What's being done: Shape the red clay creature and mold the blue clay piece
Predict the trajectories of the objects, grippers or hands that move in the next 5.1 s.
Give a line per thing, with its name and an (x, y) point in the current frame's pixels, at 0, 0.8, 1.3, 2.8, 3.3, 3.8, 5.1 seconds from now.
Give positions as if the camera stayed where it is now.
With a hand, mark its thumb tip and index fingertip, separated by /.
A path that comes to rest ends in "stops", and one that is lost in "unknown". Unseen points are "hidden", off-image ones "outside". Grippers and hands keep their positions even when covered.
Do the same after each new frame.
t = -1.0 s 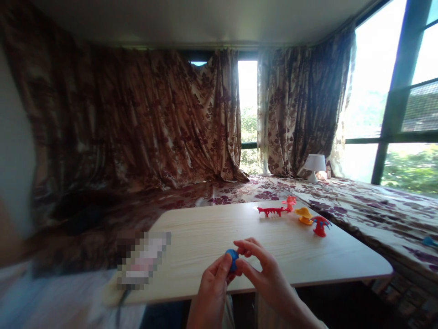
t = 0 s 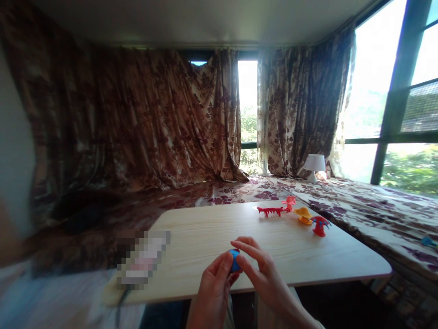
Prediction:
blue clay piece: (234, 260) hidden hidden hidden hidden hidden (246, 253)
left hand: (231, 254)/(240, 255) (221, 264)/(218, 253) (219, 265)/(218, 254) (216, 258)/(219, 253) (224, 260)/(226, 256) (224, 261)/(226, 254) (237, 264)/(237, 247)
right hand: (239, 255)/(230, 247) (246, 243)/(242, 236) (251, 238)/(247, 233) (245, 253)/(241, 243) (240, 252)/(237, 242) (239, 254)/(237, 242) (246, 240)/(243, 239)

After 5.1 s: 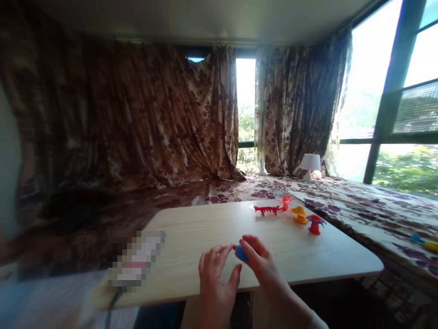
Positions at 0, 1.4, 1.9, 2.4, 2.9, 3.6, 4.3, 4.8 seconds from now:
blue clay piece: (242, 252) (236, 269) (233, 268) (234, 269) (232, 269) (229, 269) (229, 267) (231, 271)
right hand: (242, 239)/(239, 238) (246, 258)/(233, 252) (241, 264)/(237, 260) (245, 258)/(238, 263) (245, 258)/(236, 253) (240, 262)/(234, 266) (239, 263)/(235, 261) (246, 260)/(236, 259)

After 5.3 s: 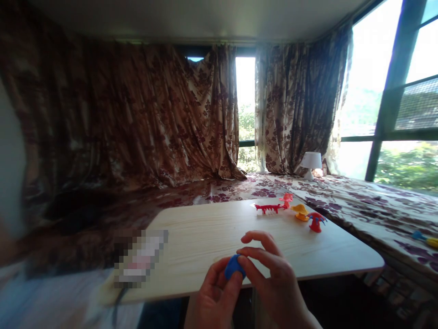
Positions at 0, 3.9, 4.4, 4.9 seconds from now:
right hand: (242, 256)/(236, 257) (238, 257)/(229, 249) (236, 261)/(229, 261) (238, 252)/(229, 253)

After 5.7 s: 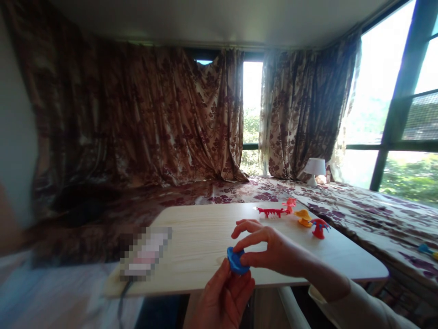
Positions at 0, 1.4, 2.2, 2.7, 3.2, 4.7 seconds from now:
blue clay piece: (237, 260) (230, 270) (231, 269) (230, 268) (232, 272) (237, 266)
left hand: (231, 261)/(233, 254) (225, 264)/(234, 274) (225, 258)/(231, 271) (225, 260)/(232, 277) unknown
right hand: (238, 264)/(232, 257) (232, 268)/(225, 269) (233, 252)/(230, 257) (230, 255)/(234, 267) (227, 257)/(231, 266) (231, 250)/(230, 255)

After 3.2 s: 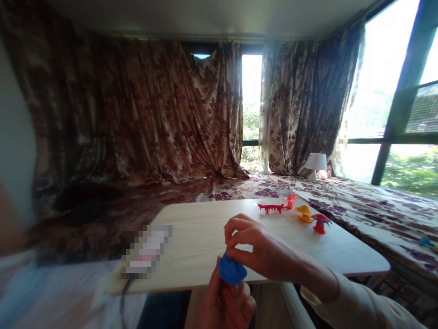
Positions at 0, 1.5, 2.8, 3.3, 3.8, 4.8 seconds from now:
blue clay piece: (232, 269) (237, 262) (239, 267) (242, 275) (241, 270) (238, 272)
right hand: (226, 254)/(231, 263) (230, 247)/(230, 252) (237, 256)/(235, 257) (237, 261)/(233, 261) (234, 244)/(228, 249) (236, 257)/(238, 261)

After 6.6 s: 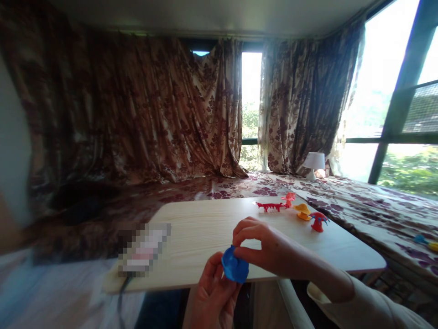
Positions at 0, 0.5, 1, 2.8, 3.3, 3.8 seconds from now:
right hand: (235, 251)/(235, 255) (231, 248)/(231, 260) (232, 245)/(226, 249) (236, 252)/(234, 255) (237, 255)/(234, 257) (237, 244)/(234, 250)

